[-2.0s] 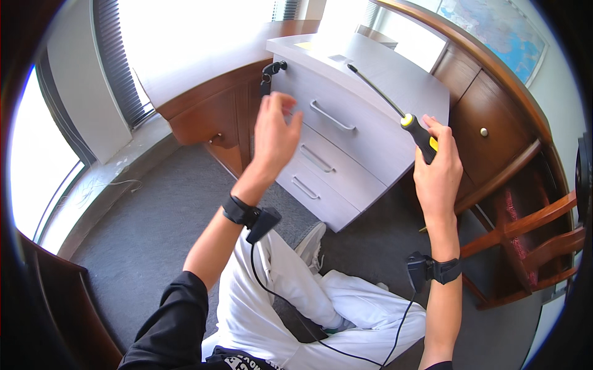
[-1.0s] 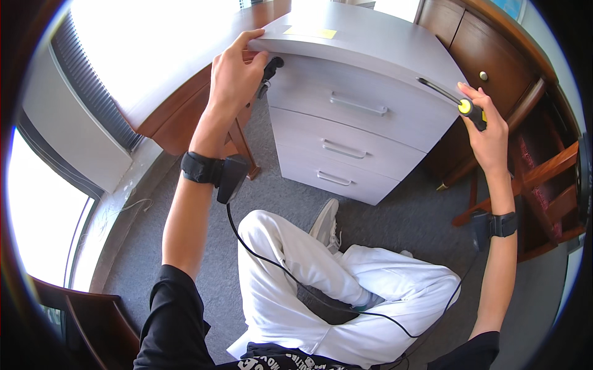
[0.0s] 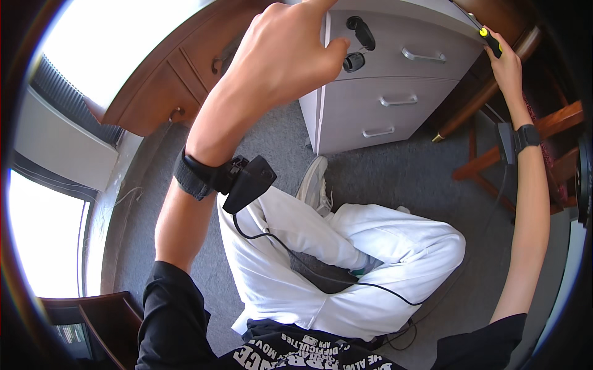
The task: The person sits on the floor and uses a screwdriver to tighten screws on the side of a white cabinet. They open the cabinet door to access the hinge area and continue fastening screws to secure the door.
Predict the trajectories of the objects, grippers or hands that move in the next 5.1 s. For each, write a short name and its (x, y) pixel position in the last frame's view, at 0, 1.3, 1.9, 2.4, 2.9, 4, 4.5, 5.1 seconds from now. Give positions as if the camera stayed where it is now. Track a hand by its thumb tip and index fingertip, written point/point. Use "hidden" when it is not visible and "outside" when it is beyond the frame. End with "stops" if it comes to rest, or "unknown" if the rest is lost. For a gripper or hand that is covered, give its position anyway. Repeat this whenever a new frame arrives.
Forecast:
black and yellow screwdriver: (485, 33) (424, 60) (488, 126) (525, 183) (530, 257) (517, 344) (441, 288) (481, 238)
white three-drawer cabinet: (380, 79) (377, 99) (363, 108) (400, 115) (410, 99) (448, 81) stops
white-fronted drawer with lock: (412, 54) (416, 71) (414, 99) (470, 132) (468, 157) (529, 180) stops
left hand: (333, 40)/outside (333, 0)/outside (367, 8)/outside (444, 79)/outside (419, 82)/(377, 2) (459, 276)/(447, 168) (417, 305)/(385, 233) (449, 248)/(438, 198)
right hand: (487, 42)/(487, 23) (431, 79)/(434, 56) (485, 137)/(493, 111) (511, 183)/(522, 158) (516, 225)/(531, 195) outside/(502, 288) (457, 349)/(471, 306) (568, 252)/(561, 230)

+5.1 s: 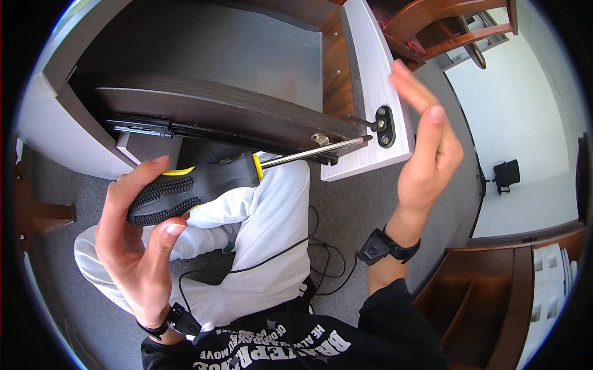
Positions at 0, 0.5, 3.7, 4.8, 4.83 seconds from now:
black and yellow screwdriver: (243, 171) (248, 175) (247, 106) (239, 91) (240, 91)
white-fronted drawer with lock: (246, 74) (256, 80) (290, 72) stops
left hand: (186, 221)/(156, 172) (192, 219)/(157, 170) (162, 133)/(170, 73) (143, 98)/(143, 43) (139, 98)/(140, 46)
right hand: (431, 107)/(398, 84) (435, 115)/(392, 87) (436, 118)/(385, 90) (399, 129)/(384, 92) (389, 131)/(385, 92)

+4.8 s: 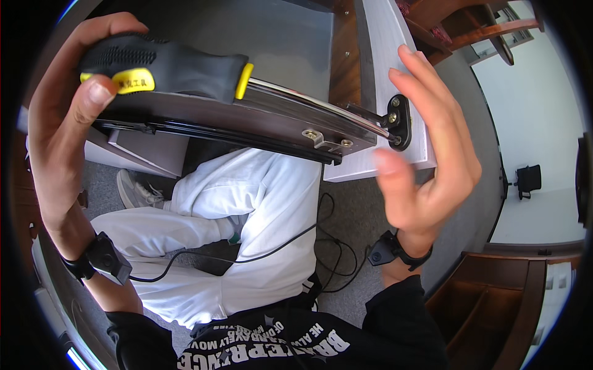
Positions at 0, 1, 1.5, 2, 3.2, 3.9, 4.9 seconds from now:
black and yellow screwdriver: (226, 78) (236, 65) (233, 61) (222, 67) (225, 61) (229, 70) (230, 55)
left hand: (110, 97)/(120, 42) (105, 60)/(101, 29) (100, 73)/(104, 31) (97, 81)/(101, 22) (101, 63)/(113, 14) (101, 83)/(108, 19) (105, 79)/(109, 21)
right hand: (402, 125)/(399, 74) (391, 135)/(410, 110) (386, 151)/(409, 121) (381, 151)/(409, 123) unknown

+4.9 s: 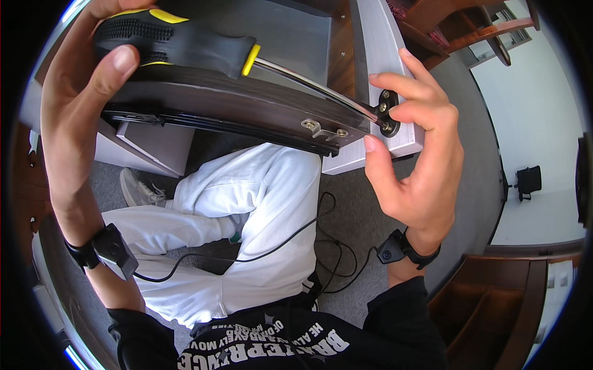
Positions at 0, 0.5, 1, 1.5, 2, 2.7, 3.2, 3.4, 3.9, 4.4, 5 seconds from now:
black and yellow screwdriver: (235, 55) (234, 63) (232, 61) (226, 74) (225, 71) (230, 71) (230, 75) stops
left hand: (119, 72)/(123, 19) (113, 66)/(123, 13) (98, 61)/(106, 23) (97, 56)/(109, 26) (114, 101)/(112, 39) (104, 97)/(101, 42) (112, 83)/(116, 37) (136, 54)/(141, 7) (109, 70)/(120, 43) (100, 83)/(107, 41) (98, 60)/(109, 34)

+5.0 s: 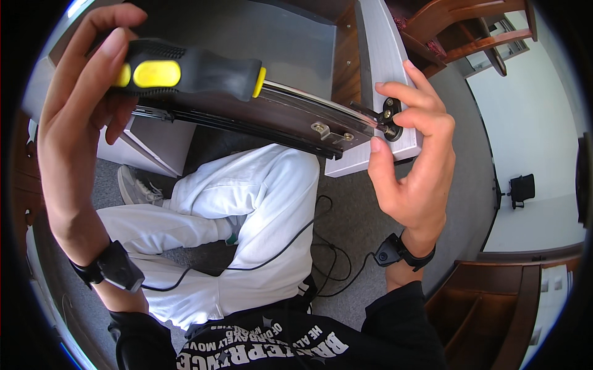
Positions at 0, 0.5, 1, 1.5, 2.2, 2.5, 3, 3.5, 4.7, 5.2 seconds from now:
black and yellow screwdriver: (243, 79) (242, 91) (237, 106) (243, 110) (225, 89) (169, 181) (104, 225) (70, 230) (194, 157) (248, 77)
small metal screw: (386, 130) (386, 130) (386, 128) (382, 129) (380, 127) (387, 111) (246, 3) hidden hidden hidden
left hand: (115, 48)/(124, 24) (122, 78)/(130, 32) (140, 138)/(141, 60) (112, 67)/(129, 72) (105, 64)/(123, 88) (74, 119)/(94, 108) (54, 177)/(76, 177) (36, 192)/(58, 185) (93, 177)/(133, 134) (117, 117)/(120, 62)
right hand: (378, 135)/(398, 117) (378, 136)/(399, 118) (384, 133)/(402, 119) (383, 133)/(398, 129) (392, 132)/(398, 126) (401, 118)/(409, 111) (285, 21)/outside unknown

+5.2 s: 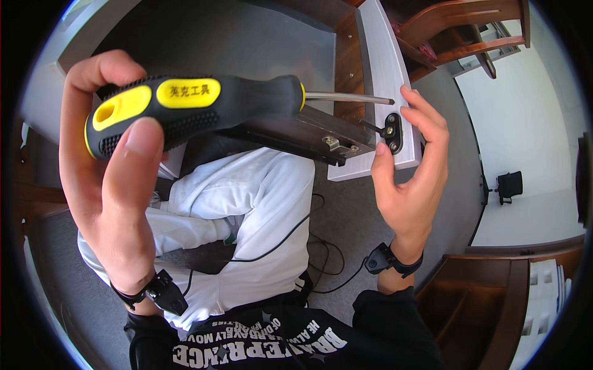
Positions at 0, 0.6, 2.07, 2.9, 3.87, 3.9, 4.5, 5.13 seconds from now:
black and yellow screwdriver: (273, 97) (288, 101) (279, 110) (288, 100) (283, 70) (284, 69) (271, 69) (256, 68)
left hand: (148, 134)/(134, 70) (177, 109)/(159, 62) (171, 121)/(152, 80) (181, 105)/(168, 61) (197, 63)/(214, 25) (195, 68)/(214, 21) (199, 74)/(211, 28) (198, 35)/(198, 33)

